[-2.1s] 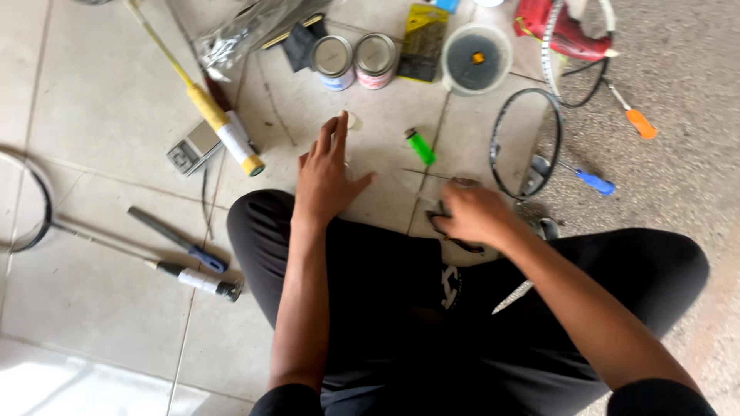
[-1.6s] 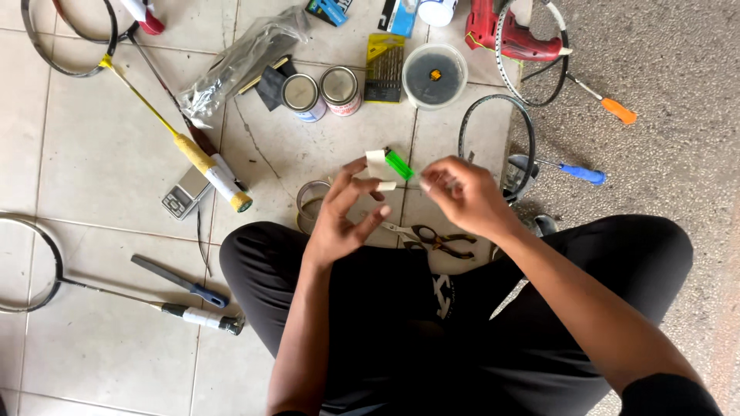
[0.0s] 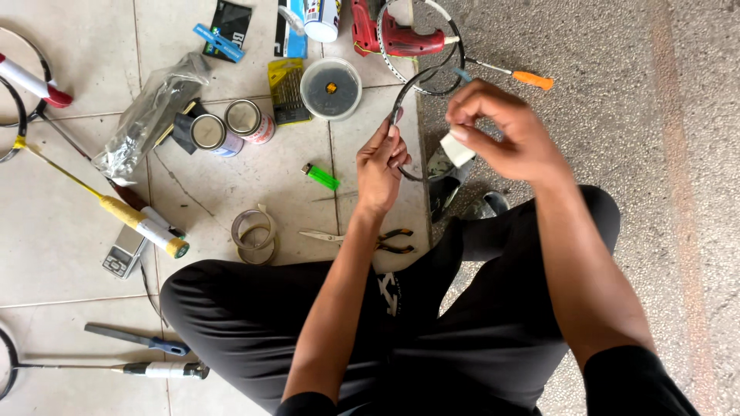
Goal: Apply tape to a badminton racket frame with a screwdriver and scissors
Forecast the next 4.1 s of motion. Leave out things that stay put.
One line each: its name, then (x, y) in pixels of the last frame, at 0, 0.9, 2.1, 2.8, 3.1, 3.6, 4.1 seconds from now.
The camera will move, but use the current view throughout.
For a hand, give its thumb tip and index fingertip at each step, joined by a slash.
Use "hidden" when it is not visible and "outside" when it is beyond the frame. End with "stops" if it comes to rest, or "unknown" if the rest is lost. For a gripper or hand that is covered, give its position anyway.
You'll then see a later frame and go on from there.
black badminton racket frame: (428, 122) (430, 347) (475, 392) (470, 389) (471, 389) (472, 390) (478, 383)
strip of masking tape: (458, 147) (577, 286) (422, 331) (418, 340) (415, 339) (414, 339) (415, 332)
left hand: (389, 130)/(395, 110) (321, 233)/(350, 211) (383, 339)/(373, 286) (421, 353)/(373, 291) (425, 353)/(373, 286) (403, 331)/(375, 288) (394, 322)/(377, 287)
right hand: (456, 128)/(461, 131) (564, 276)/(546, 250) (436, 316)/(428, 320) (423, 309)/(428, 309) (418, 308)/(423, 308) (413, 308)/(421, 312) (417, 300)/(422, 300)

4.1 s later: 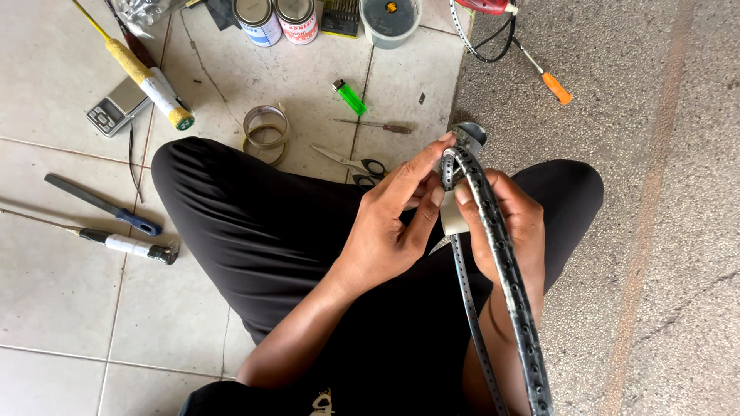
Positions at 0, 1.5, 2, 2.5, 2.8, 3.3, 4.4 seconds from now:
black badminton racket frame: (491, 283) (470, 280) (469, 280) (470, 278) (474, 280) stops
strip of masking tape: (453, 215) (444, 206) (439, 203) (439, 208) (442, 211) (445, 216) (438, 220)
left hand: (440, 195)/(444, 146) (428, 190)/(431, 133) (445, 211)/(429, 129) (435, 217)/(423, 129) (442, 229)/(426, 127) (441, 203)/(429, 132) (437, 203)/(423, 131)
right hand: (459, 191)/(459, 195) (452, 189)/(446, 189) (460, 188)/(452, 183) (473, 213)/(467, 190) (469, 240)/(462, 224) (455, 250)/(446, 243) (460, 259)/(451, 250)

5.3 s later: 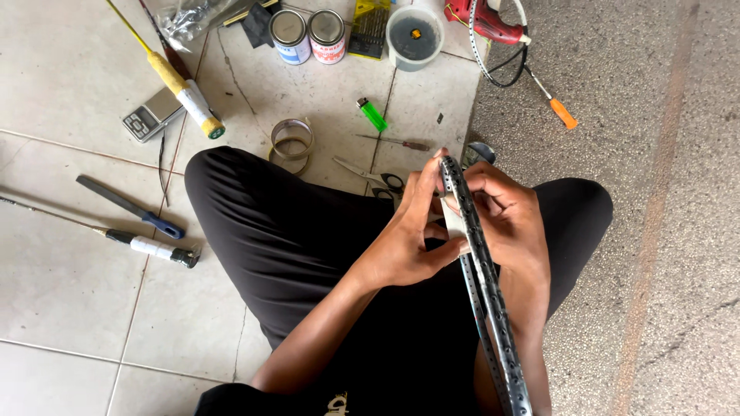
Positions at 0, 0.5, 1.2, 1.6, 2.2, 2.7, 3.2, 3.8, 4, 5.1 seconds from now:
black badminton racket frame: (483, 289) (427, 286) (431, 275) (501, 284) (531, 292) (528, 290) stops
strip of masking tape: (454, 223) (381, 229) (383, 219) (429, 230) (454, 234) (451, 235) stops
clear-handled screwdriver: (399, 141) (392, 142) (441, 138) (525, 288) (538, 297) (497, 279) (526, 318) (514, 314) (511, 312) (514, 321)
left hand: (458, 241)/(438, 146) (401, 265)/(358, 162) (393, 217)/(350, 136) (436, 212)/(428, 156) (458, 216)/(458, 163) (454, 218)/(456, 162) (455, 230)/(452, 161) (454, 227)/(452, 162) (454, 227)/(452, 161) (454, 234)/(452, 160)
right hand: (443, 197)/(448, 201) (416, 156)/(406, 157) (434, 145)/(445, 130) (587, 350)/(594, 323) (584, 340)/(590, 328) (497, 309)/(517, 291) (572, 397)/(589, 365) (536, 378)/(560, 355) (529, 367)/(554, 348) (535, 380)/(560, 352)

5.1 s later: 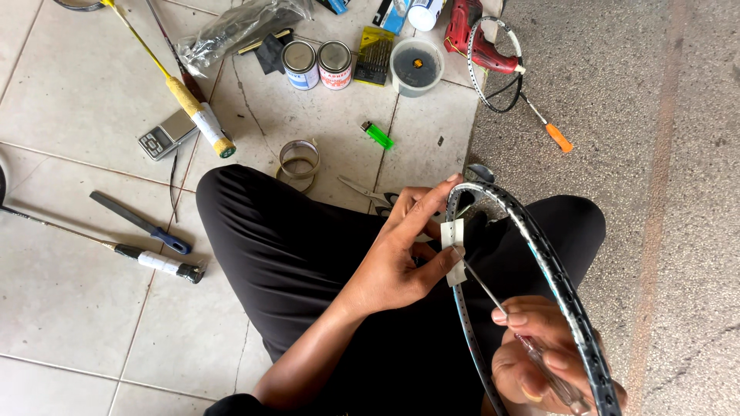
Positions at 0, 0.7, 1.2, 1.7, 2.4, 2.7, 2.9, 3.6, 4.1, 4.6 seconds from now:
clear-handled screwdriver: (517, 330) (509, 335) (506, 330) (528, 351) (506, 344) (500, 337) (499, 335) (522, 357) (516, 354) (495, 343)
left hand: (458, 250)/(456, 180) (457, 253)/(458, 181) (458, 259)/(459, 184) (460, 263)/(454, 180) (459, 262)/(456, 184) (456, 258)/(453, 184) (460, 266)/(454, 185) (459, 273)/(450, 188) stops
right hand: (539, 390)/(562, 361) (514, 360)/(549, 360) (496, 364)/(531, 355) outside/(568, 389) (515, 378)/(526, 368) (513, 389)/(514, 358) (484, 357)/(499, 355) (529, 396)/(524, 375) (530, 395)/(557, 390) (530, 413)/(537, 375)

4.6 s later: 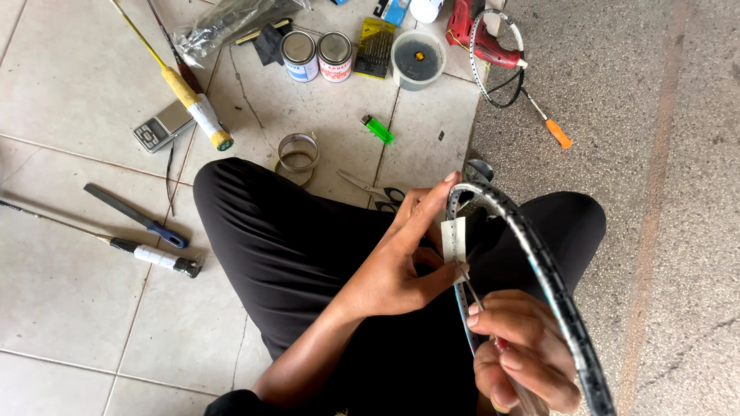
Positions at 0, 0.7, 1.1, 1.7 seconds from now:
black badminton racket frame: (524, 305) (543, 303) stops
clear-handled screwdriver: (497, 339) (534, 362) (528, 359) (523, 351)
left hand: (461, 268)/(455, 182) (466, 273)/(469, 201) stops
right hand: (532, 409)/(539, 371) outside/(573, 406) outside/(565, 377) (539, 398)/(562, 377)

